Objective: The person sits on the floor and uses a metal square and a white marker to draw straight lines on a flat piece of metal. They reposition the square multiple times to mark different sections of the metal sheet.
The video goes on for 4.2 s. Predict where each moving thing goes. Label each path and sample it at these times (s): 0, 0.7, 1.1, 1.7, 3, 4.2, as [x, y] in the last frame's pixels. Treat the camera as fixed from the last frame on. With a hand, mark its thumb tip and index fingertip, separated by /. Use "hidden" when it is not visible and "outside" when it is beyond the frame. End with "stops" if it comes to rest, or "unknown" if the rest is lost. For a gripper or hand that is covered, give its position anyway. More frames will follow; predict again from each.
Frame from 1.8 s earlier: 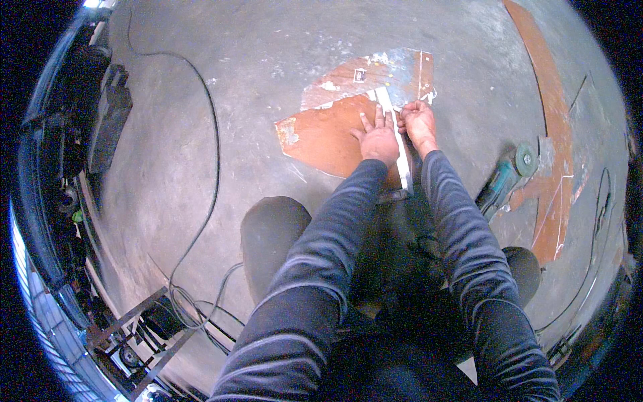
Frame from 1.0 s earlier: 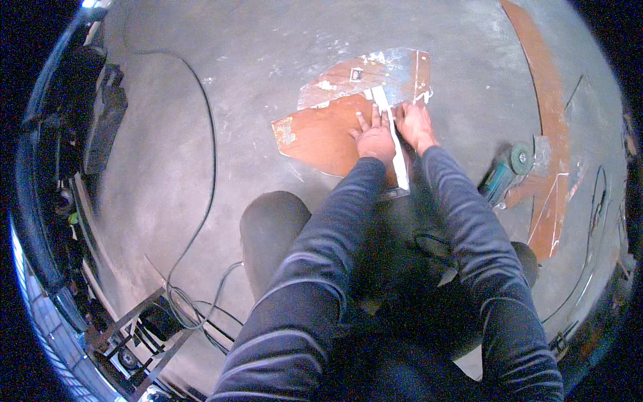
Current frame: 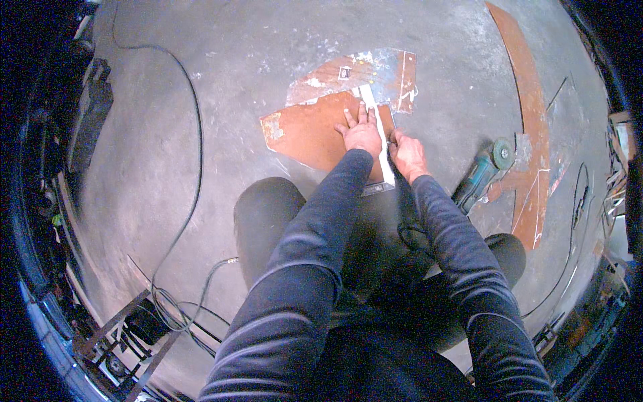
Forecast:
metal try square: [383, 137] [383, 137] [382, 137] [385, 136] [354, 204] [354, 204]
white chalk marker: [393, 144] [407, 126] [418, 112] [494, 98] [549, 123] [591, 156]
right hand: [394, 144]/[394, 139] [405, 188]/[403, 185] [431, 118]/[432, 115] [502, 107]/[501, 106] [555, 139]/[549, 122] [590, 163]/[587, 149]

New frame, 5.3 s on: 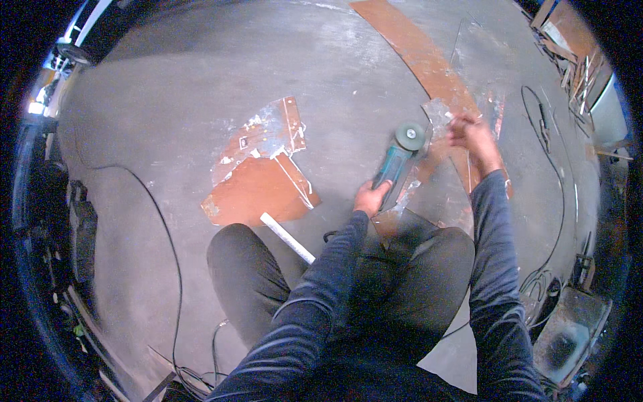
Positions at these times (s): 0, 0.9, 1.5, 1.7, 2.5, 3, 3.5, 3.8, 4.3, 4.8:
white chalk marker: [449, 117] [412, 141] [412, 141] [413, 143] [417, 138] [415, 141] [415, 141] [417, 138] [413, 143] [419, 143]
teal angle grinder: [396, 164] [376, 155] [371, 153] [373, 153] [374, 153] [373, 153] [371, 152] [372, 150] [371, 155] [382, 155]
left hand: [388, 182]/[380, 184] [381, 183]/[366, 186] [383, 182]/[372, 187] [384, 181]/[373, 188] [385, 180]/[371, 184] [384, 181]/[367, 182] [384, 180]/[372, 186] [387, 180]/[376, 187] [383, 180]/[371, 185] [390, 182]/[381, 185]
right hand: [454, 121]/[453, 116] [414, 145]/[419, 143] [414, 143]/[416, 143] [418, 142]/[417, 143] [424, 142]/[422, 142] [417, 145]/[420, 142] [417, 145]/[420, 142] [418, 143]/[421, 140] [415, 147]/[418, 144] [423, 148]/[425, 143]

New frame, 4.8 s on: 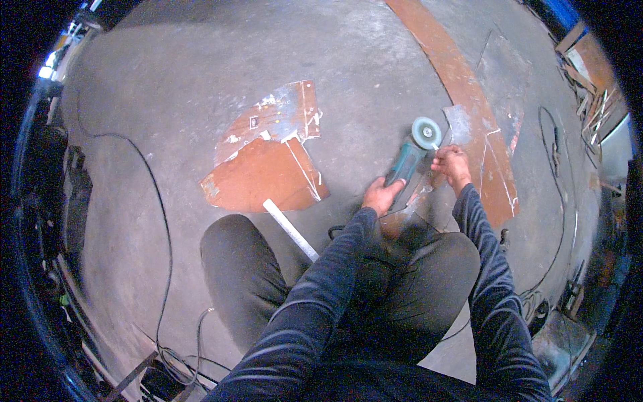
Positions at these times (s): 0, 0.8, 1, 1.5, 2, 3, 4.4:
white chalk marker: [436, 147] [440, 64] [400, 67] [386, 57] [401, 54] [394, 52] [374, 50]
teal angle grinder: [410, 158] [401, 154] [399, 155] [396, 159] [398, 159] [399, 161] [397, 165]
left hand: [402, 183]/[391, 184] [398, 184]/[375, 176] [394, 192]/[371, 178] [387, 201]/[372, 185] [389, 207]/[374, 181] [386, 214]/[373, 183] [367, 204]/[349, 182]
right hand: [440, 152]/[442, 148] [449, 78]/[446, 72] [408, 78]/[406, 74] [394, 67]/[384, 53] [400, 60]/[391, 53] [393, 59]/[382, 50] [372, 55]/[362, 55]

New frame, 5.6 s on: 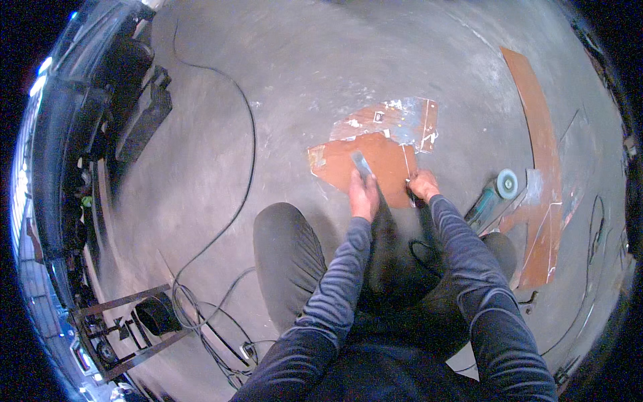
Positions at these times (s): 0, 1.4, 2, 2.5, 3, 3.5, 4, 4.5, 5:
metal try square: [369, 181] [301, 186] [301, 186] [302, 185] [305, 186] [298, 170] [300, 176] [305, 180] [306, 180]
white chalk marker: [408, 181] hidden [431, 240] [422, 223] [413, 206] [402, 189] [396, 200] [416, 203] [409, 206]
plain rusty orange metal sheet: [365, 167] [350, 177] [350, 177] [350, 177] [350, 177] [353, 183] [355, 186] [362, 192] [362, 194]
left hand: [372, 177]/[366, 173] [306, 171]/[302, 164] [305, 171]/[302, 166] [306, 172]/[302, 166] [310, 172]/[306, 168] [305, 160]/[299, 159] [306, 169]/[303, 169] [315, 175]/[314, 176] [312, 172]/[311, 174]
right hand: [409, 181]/[412, 178] [487, 293]/[482, 293] [432, 245]/[434, 245] [434, 266]/[438, 267] [455, 247]/[462, 249] [403, 193]/[403, 186] [400, 202]/[399, 192] [416, 205]/[419, 201] [406, 209]/[410, 212]

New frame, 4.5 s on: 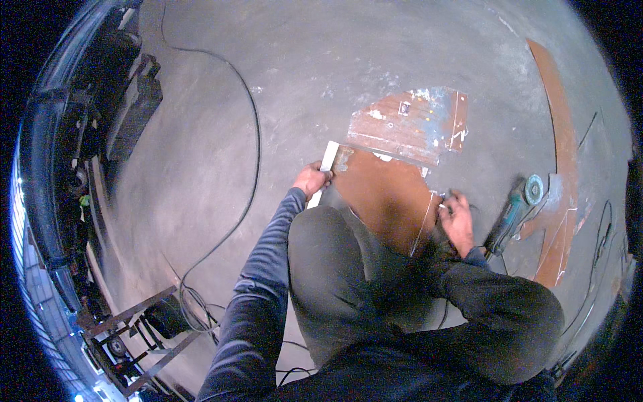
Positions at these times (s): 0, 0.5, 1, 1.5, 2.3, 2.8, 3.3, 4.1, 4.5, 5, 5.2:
metal try square: [320, 179] [320, 178] [323, 179] [326, 178] [335, 167] [333, 165] [330, 164] [329, 172] [322, 170] [325, 170] [318, 171]
white chalk marker: [442, 206] [434, 208] [442, 205] [452, 203] [451, 209] [451, 208] [457, 210] [450, 216] hidden hidden hidden
left hand: [331, 172]/[330, 172] [327, 169]/[325, 169] [331, 167]/[331, 170] [334, 168]/[335, 171] [346, 160]/[335, 155] [343, 156]/[334, 153] [342, 157]/[335, 151] [334, 167]/[328, 166] stops
right hand: [443, 209]/[445, 203] [432, 212]/[435, 214] [441, 206]/[440, 209] [453, 204]/[451, 206] [451, 207]/[448, 210] [453, 207]/[449, 211] [458, 208]/[452, 207] [450, 217]/[446, 210] [451, 213]/[447, 208] [452, 212]/[445, 205] [459, 218]/[453, 204]

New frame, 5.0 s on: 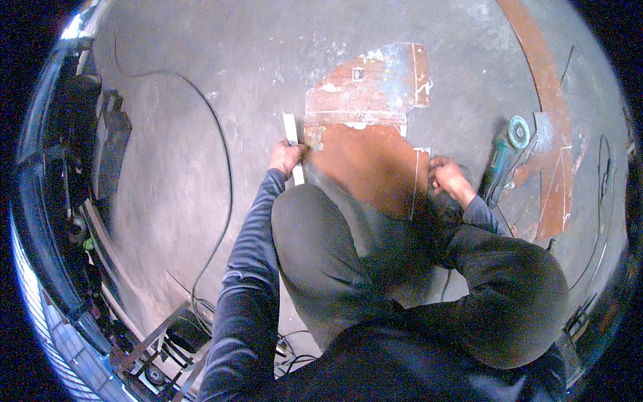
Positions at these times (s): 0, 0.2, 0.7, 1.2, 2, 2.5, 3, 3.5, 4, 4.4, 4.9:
white chalk marker: hidden hidden hidden hidden hidden [437, 183] [429, 182] hidden hidden hidden [450, 203]
left hand: [301, 147]/[297, 148] [302, 145]/[297, 144] [313, 137]/[307, 136] [307, 151]/[300, 144] [311, 139]/[306, 134] [309, 138]/[306, 134] [307, 139]/[306, 140] [310, 139]/[306, 135] [310, 140]/[307, 136] [311, 139]/[306, 133] [300, 138]/[292, 137]
right hand: [435, 171]/[428, 164] [444, 175]/[435, 162] [455, 247]/[449, 239] [426, 219]/[430, 203] [424, 215]/[428, 195] [430, 184]/[430, 173] [430, 184]/[427, 174] [423, 218]/[421, 195] [425, 223]/[417, 193] [423, 223]/[418, 193] [442, 205]/[437, 195]

